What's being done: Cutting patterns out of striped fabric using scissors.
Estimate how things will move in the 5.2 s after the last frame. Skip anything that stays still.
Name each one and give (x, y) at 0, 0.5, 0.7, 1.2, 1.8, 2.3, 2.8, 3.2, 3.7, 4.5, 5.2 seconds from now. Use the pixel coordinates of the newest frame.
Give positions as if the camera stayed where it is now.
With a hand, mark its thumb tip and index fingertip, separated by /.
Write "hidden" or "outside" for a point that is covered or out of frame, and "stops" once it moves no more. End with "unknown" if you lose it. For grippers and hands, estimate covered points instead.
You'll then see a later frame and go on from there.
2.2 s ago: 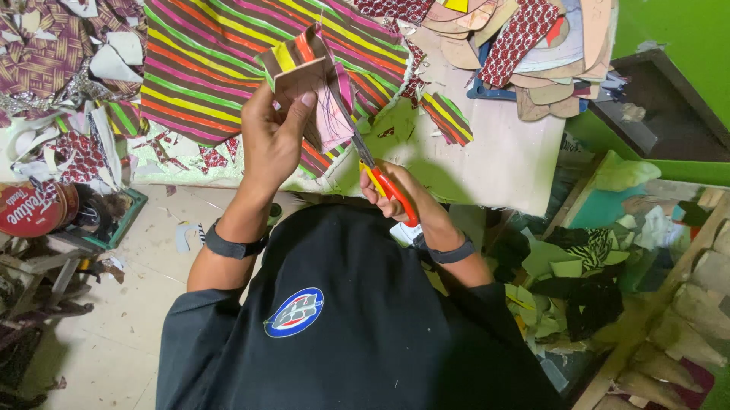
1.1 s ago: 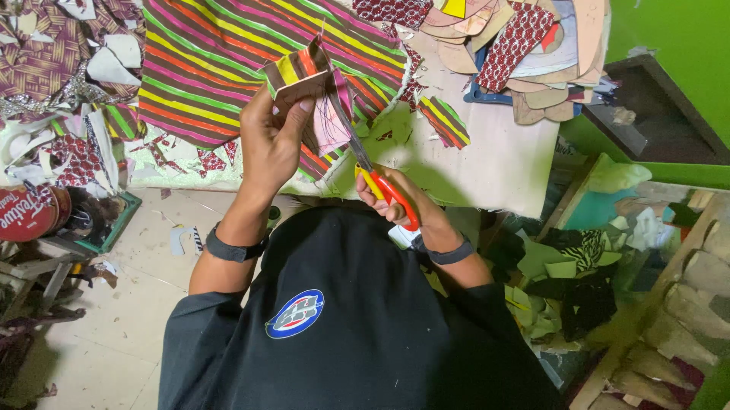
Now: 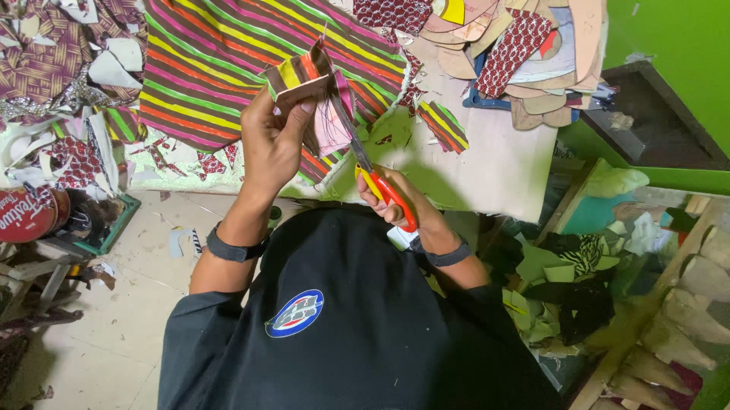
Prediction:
right hand: (370, 186)/(365, 188) (385, 222)/(357, 189) (386, 221)/(357, 190) (369, 212)/(357, 192) (387, 224)/(361, 192) (384, 228)/(359, 191) (389, 234)/(357, 191) (389, 235)/(358, 192) (387, 232)/(359, 192) stops

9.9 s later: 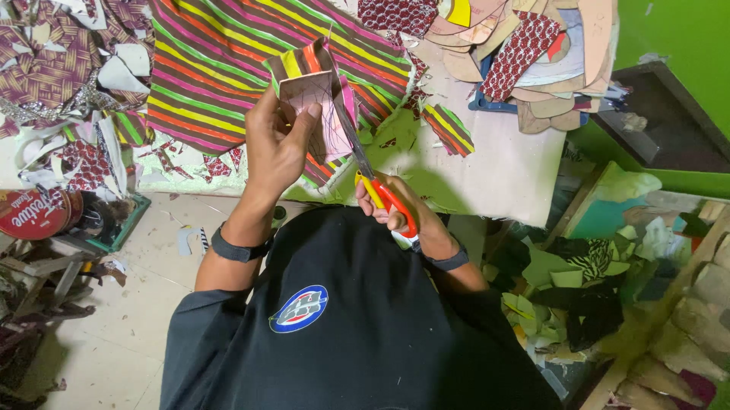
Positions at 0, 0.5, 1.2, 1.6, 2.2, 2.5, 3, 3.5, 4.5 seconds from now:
scissors with orange and yellow handles: (366, 171) (367, 171) (365, 170) (366, 170) (407, 146) (384, 137) (401, 138) (397, 143) (388, 179)
pink pattern template with striped fabric piece: (315, 104) (316, 105) (319, 106) (321, 106) (253, 100) (263, 104) (261, 106) (265, 112) (291, 114)
left hand: (314, 105)/(310, 91) (317, 106)/(313, 86) (317, 106)/(314, 92) (320, 108)/(317, 87) (256, 104)/(244, 83) (263, 108)/(252, 84) (259, 110)/(253, 85) (264, 115)/(263, 87) (291, 118)/(293, 89)
right hand: (397, 228)/(361, 199) (396, 230)/(368, 200) (395, 230)/(359, 194) (390, 227)/(363, 193) (396, 163)/(393, 165) (376, 155)/(380, 152) (385, 152)/(380, 153) (376, 161)/(374, 151) (380, 208)/(359, 185)

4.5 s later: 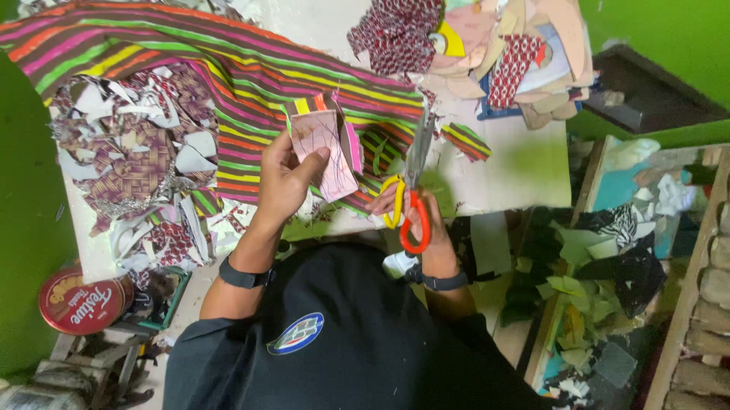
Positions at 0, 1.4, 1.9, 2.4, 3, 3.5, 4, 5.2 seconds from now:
scissors with orange and yellow handles: (412, 184) (430, 187) (420, 189) (414, 185) (412, 182) stops
pink pattern template with striped fabric piece: (324, 148) (351, 114) (363, 122) (367, 126) (371, 127) (366, 129) stops
left hand: (324, 151)/(322, 128) (354, 116)/(338, 81) (363, 124)/(356, 100) (367, 127)/(361, 109) (371, 127)/(364, 104) (366, 129)/(359, 106) (368, 130)/(363, 110) (369, 134)/(361, 117)
right hand: (411, 210)/(388, 196) (458, 212)/(423, 209) (447, 213)/(414, 211) (430, 206)/(424, 212) (435, 205)/(406, 208) (435, 207)/(414, 214) (436, 204)/(403, 206) (429, 205)/(406, 210)

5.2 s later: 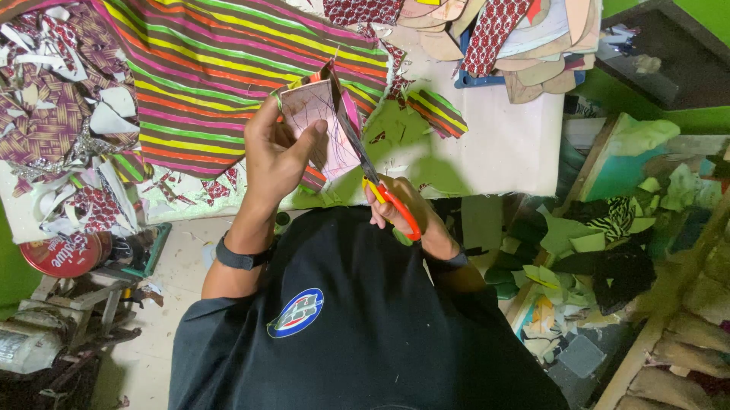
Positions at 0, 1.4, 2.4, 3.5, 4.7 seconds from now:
right hand: (386, 209)/(373, 205) (367, 181)/(362, 193) (368, 189)/(365, 199) (368, 186)/(365, 198) (373, 183)/(368, 198)

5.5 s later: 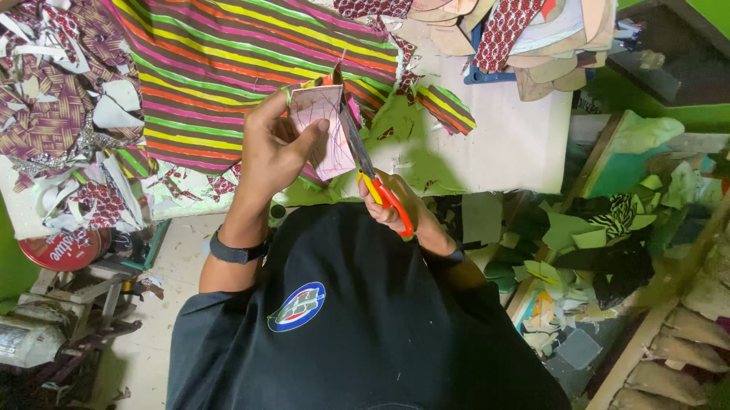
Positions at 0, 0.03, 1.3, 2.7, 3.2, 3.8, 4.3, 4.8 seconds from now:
pink pattern template with striped fabric piece: (322, 125) (322, 125) (326, 131) (331, 136) (331, 137) stops
left hand: (325, 122)/(320, 107) (324, 122)/(319, 108) (329, 128)/(321, 117) (333, 130)/(329, 120) (332, 133)/(328, 126) (334, 134)/(331, 122) (334, 137)/(329, 125) (335, 137)/(336, 119)
right hand: (377, 175)/(366, 192) (376, 176)/(366, 192) (382, 220)/(363, 194) (375, 180)/(366, 191) (379, 171)/(362, 190) (377, 172)/(364, 188) (377, 220)/(364, 191) (372, 192)/(366, 189)

